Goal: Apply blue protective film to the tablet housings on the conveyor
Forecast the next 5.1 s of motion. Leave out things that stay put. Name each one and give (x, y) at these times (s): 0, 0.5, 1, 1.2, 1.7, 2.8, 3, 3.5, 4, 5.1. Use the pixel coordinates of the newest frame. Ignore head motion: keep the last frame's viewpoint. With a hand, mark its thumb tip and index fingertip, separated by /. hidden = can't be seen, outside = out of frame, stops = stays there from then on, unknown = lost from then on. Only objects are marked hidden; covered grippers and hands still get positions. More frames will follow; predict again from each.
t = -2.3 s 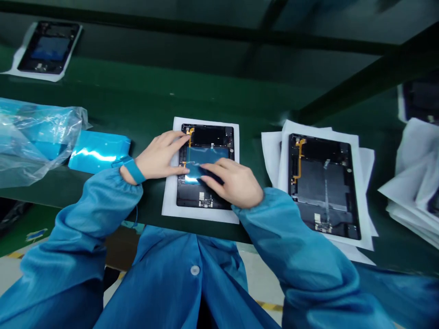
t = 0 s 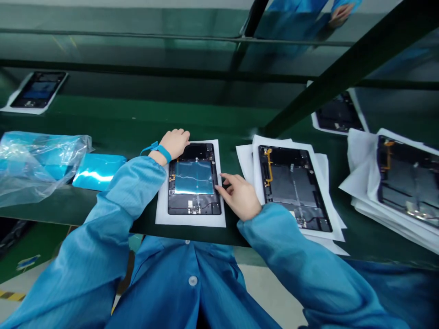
black tablet housing on white sheet: (194, 178) (186, 144) (190, 100) (177, 99) stops
black tablet housing on white sheet: (294, 187) (294, 187) (294, 187) (294, 187) (290, 184) (189, 182) (191, 178) stops
blue protective film: (193, 177) (187, 148) (190, 102) (177, 100) stops
blue protective film: hidden hidden hidden hidden hidden (101, 174) (103, 174) (100, 192) (106, 204) (56, 194)
left hand: (189, 142)/(187, 139) (170, 121)/(161, 109) (182, 187)/(182, 179) (229, 194)/(224, 195) (267, 180)/(257, 180) (156, 176)/(148, 179) (125, 174)/(113, 175) (107, 181)/(105, 187) (114, 207)/(109, 219) (42, 194)/(33, 208)
right hand: (218, 183)/(219, 176) (214, 148)/(211, 153) (209, 103)/(213, 102) (258, 128)/(257, 125) (324, 180)/(324, 176) (214, 173)/(217, 167) (213, 175)/(217, 166) (125, 210)/(135, 196) (108, 225)/(119, 206) (104, 249)/(110, 253)

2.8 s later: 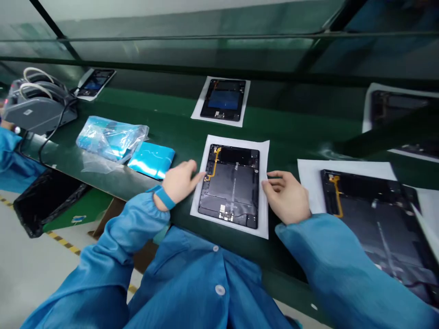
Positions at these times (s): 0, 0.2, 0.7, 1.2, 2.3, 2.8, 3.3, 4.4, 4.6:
blue protective film: (152, 159) (154, 160) (156, 174) (160, 185) (123, 168) (191, 190) (222, 193) (238, 179) (239, 180)
left hand: (199, 171)/(190, 172) (169, 164)/(159, 162) (160, 166)/(157, 171) (163, 190)/(156, 200) (115, 165)/(106, 175) (198, 212)/(192, 219) (202, 187)/(203, 185) (206, 201)/(205, 195) (207, 200)/(206, 195)
right hand: (263, 181)/(268, 176) (263, 183)/(269, 175) (173, 195)/(180, 185) (156, 205)/(164, 191) (139, 225)/(143, 230) (194, 222)/(192, 203) (232, 198)/(230, 193) (253, 186)/(259, 189) (253, 186)/(259, 189)

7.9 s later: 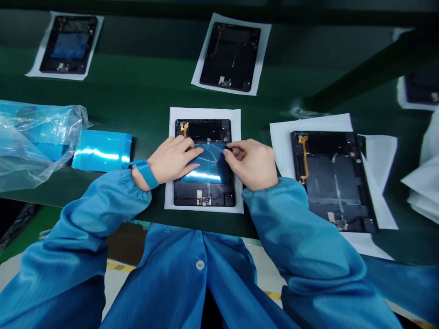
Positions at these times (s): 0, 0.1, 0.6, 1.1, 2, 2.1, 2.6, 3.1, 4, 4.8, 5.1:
black tablet housing on white sheet: (204, 164) (204, 164) (204, 164) (204, 164) (204, 164) (204, 164) (204, 164) (202, 161) (254, 53) (221, 65) (221, 65)
black tablet housing on white sheet: (230, 57) (230, 57) (230, 57) (230, 57) (230, 57) (230, 57) (230, 57) (230, 57) (162, 49) (176, 140) (189, 165)
blue protective film: (205, 164) (205, 163) (207, 161) (201, 162) (198, 164) (198, 164) (203, 165) (205, 163) (255, 51) (221, 65) (221, 65)
left hand: (197, 163)/(201, 149) (198, 164)/(202, 149) (203, 158)/(216, 145) (191, 165)/(189, 134) (185, 184)/(180, 137) (185, 184)/(180, 137) (183, 187)/(178, 136) (195, 116)/(193, 107) (136, 62)/(131, 62) (139, 148)/(137, 152) (131, 165)/(122, 166)
right hand: (227, 151)/(226, 147) (227, 151)/(224, 147) (232, 149)/(227, 147) (208, 167)/(206, 158) (188, 194)/(191, 166) (190, 205)/(189, 177) (216, 191)/(217, 164) (230, 163)/(233, 147) (285, 49)/(278, 58) (204, 125)/(193, 131) (210, 170)/(210, 165)

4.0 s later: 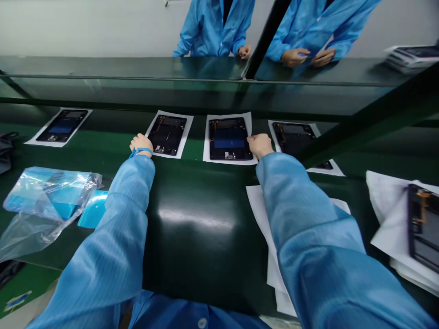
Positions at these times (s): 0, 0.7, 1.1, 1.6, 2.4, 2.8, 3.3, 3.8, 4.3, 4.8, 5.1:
black tablet housing on white sheet: (229, 139) (199, 172) stops
black tablet housing on white sheet: (167, 134) (173, 203) (183, 227) (196, 215) stops
blue protective film: (229, 139) (199, 172) stops
blue protective film: hidden (107, 215) (106, 217) (114, 211) (112, 227) (108, 252) (99, 211) (146, 270) (166, 254) (198, 219) (198, 217)
pale blue film backing: hidden hidden hidden hidden hidden (136, 233) (114, 295) hidden hidden hidden hidden
left hand: (148, 139)/(145, 139) (143, 208)/(141, 211) (134, 222)/(126, 223) (122, 212)/(115, 215) (107, 238)/(102, 242) (96, 251)/(88, 256) (75, 243)/(66, 236) (164, 304)/(163, 298) (165, 239)/(166, 231) (171, 242)/(172, 237) (171, 242)/(172, 236)
right hand: (250, 137)/(247, 141) (195, 192)/(188, 193) (200, 234)/(202, 226) (223, 215)/(227, 205) (121, 263)/(130, 229) (148, 248)/(154, 241) (113, 301)/(116, 305) (166, 286)/(157, 269) (192, 249)/(193, 250) (215, 222)/(218, 222) (216, 222)/(220, 221)

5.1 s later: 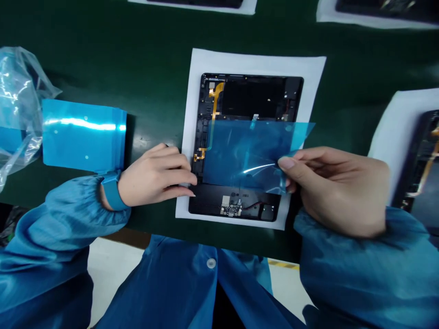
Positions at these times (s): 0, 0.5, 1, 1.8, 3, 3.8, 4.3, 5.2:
black tablet housing on white sheet: (245, 146) (245, 146) (245, 146) (245, 146) (245, 146) (245, 146) (245, 146) (236, 151)
blue protective film: (252, 155) (252, 156) (251, 156) (247, 157) (233, 149) (233, 152) (231, 150) (234, 152)
left hand: (195, 192)/(193, 182) (196, 191)/(194, 182) (196, 191)/(194, 182) (194, 190)/(193, 182) (205, 168)/(210, 103) (199, 184)/(201, 106) (198, 187)/(201, 105) (237, 40)/(223, 58)
right hand: (275, 162)/(281, 160) (275, 161)/(281, 161) (274, 162)/(279, 162) (272, 161)/(276, 160) (217, 171)/(215, 145) (216, 191)/(224, 142) (261, 178)/(265, 124) (283, 157)/(283, 162)

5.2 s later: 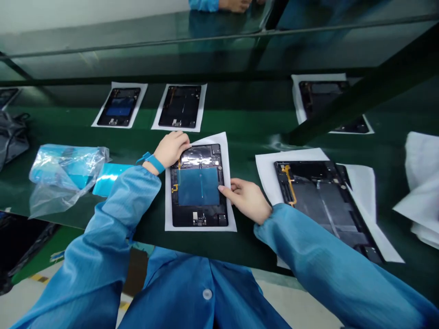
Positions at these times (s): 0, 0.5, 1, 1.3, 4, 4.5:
black tablet housing on white sheet: (199, 186) (231, 103) (222, 109) stops
black tablet housing on white sheet: (180, 106) (174, 105) (167, 113) (176, 172) (194, 186) (194, 186)
blue protective film: (199, 186) (231, 104) (222, 110) stops
blue protective film: hidden hidden hidden (116, 183) (173, 209) (207, 186)
left hand: (188, 143)/(187, 147) (153, 117)/(149, 115) (144, 120)/(142, 119) (149, 179)/(145, 182) (159, 204)/(160, 203) (174, 201)/(176, 194)
right hand: (218, 187)/(225, 191) (250, 100)/(250, 108) (207, 122)/(201, 135) (195, 168)/(192, 171) (187, 212)/(188, 209) (214, 188)/(225, 191)

